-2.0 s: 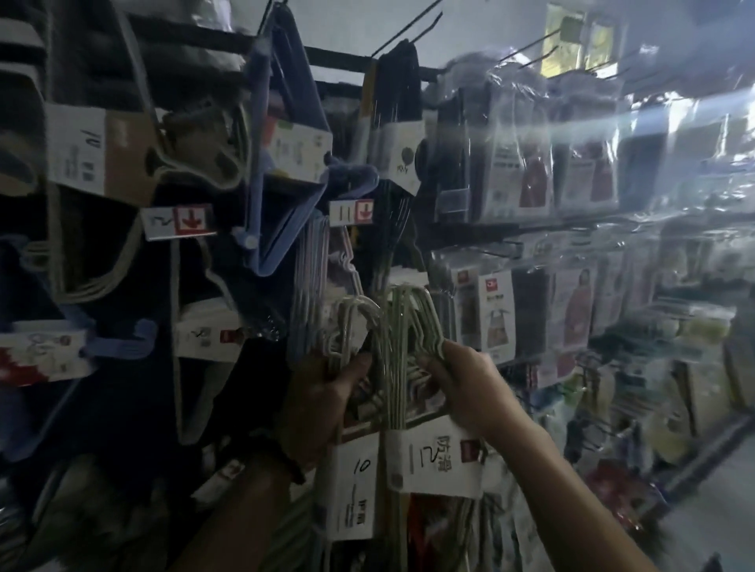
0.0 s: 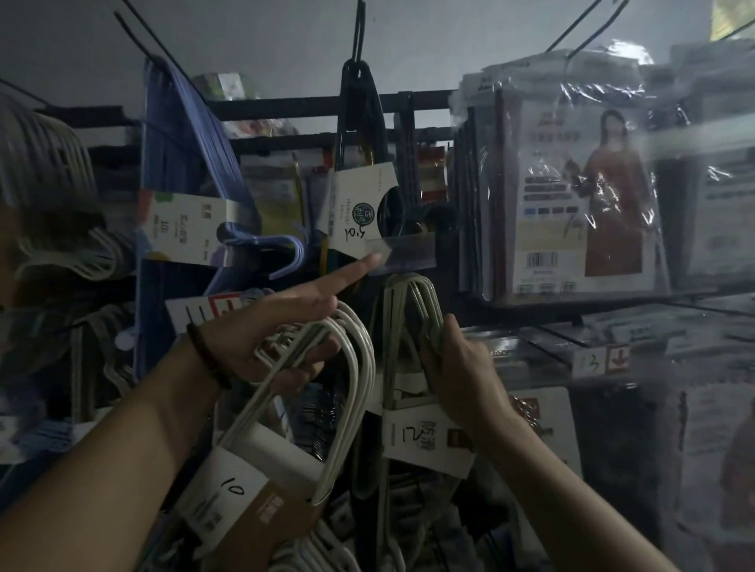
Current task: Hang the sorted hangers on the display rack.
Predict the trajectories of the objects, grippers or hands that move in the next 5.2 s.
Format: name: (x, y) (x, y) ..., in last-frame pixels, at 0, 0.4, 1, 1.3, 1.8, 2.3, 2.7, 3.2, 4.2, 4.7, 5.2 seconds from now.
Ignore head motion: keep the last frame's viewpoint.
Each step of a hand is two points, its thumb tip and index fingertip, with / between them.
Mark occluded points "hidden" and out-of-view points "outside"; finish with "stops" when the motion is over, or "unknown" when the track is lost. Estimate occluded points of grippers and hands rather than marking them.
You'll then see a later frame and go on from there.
pale green wire hanger bundle with white label: (419, 430) (416, 443) (397, 408) (403, 405) (402, 387) (402, 387) hidden hidden hidden hidden hidden
white hanger bundle with brown and white label: hidden (262, 495) (273, 510) (310, 520) outside outside outside outside outside outside outside
right hand: (418, 342)/(432, 339) (422, 353)/(425, 362) (396, 339)/(406, 346) (404, 335)/(427, 341) (209, 440)/(251, 415) outside outside outside outside outside outside

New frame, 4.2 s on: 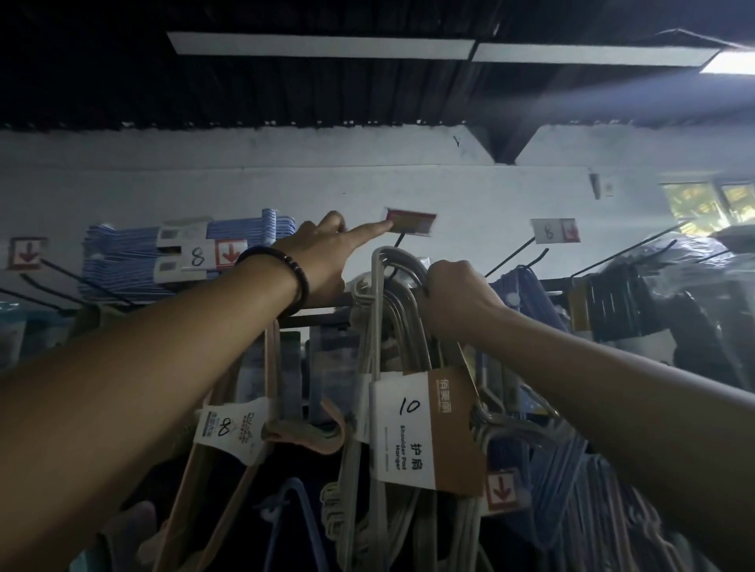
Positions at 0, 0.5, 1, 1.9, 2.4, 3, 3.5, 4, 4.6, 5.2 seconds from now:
white hanger bundle with brown and white label: (425, 430) (412, 397) (407, 416) hidden hidden hidden hidden hidden hidden hidden
left hand: (320, 271)/(389, 215) (333, 275)/(387, 216) (363, 296)/(388, 225) unknown
right hand: (428, 290)/(439, 299) (415, 285)/(423, 283) (423, 317)/(433, 317) unknown

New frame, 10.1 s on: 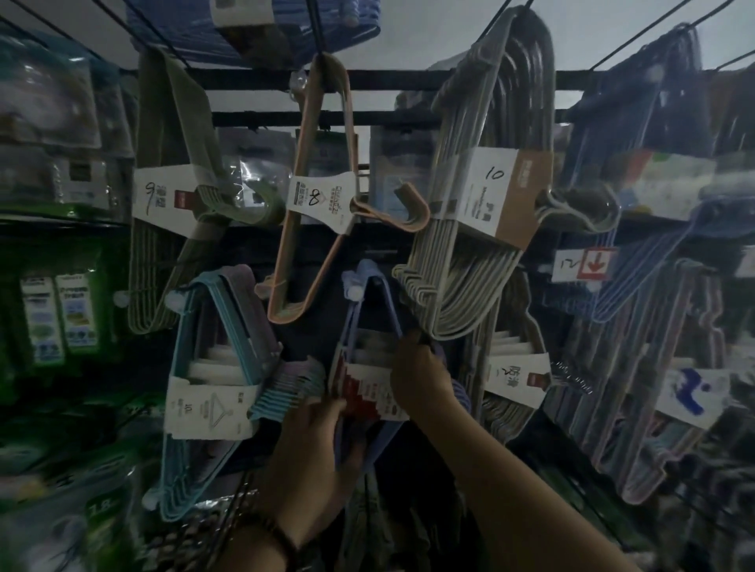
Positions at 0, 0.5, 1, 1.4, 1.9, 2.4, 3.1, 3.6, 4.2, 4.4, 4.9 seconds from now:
blue plastic hanger bundle with label marked 6.5: hidden hidden hidden hidden hidden hidden hidden hidden outside (407, 540) (379, 433)
left hand: (367, 427)/(351, 393) outside unknown
right hand: (403, 358)/(415, 342) outside unknown

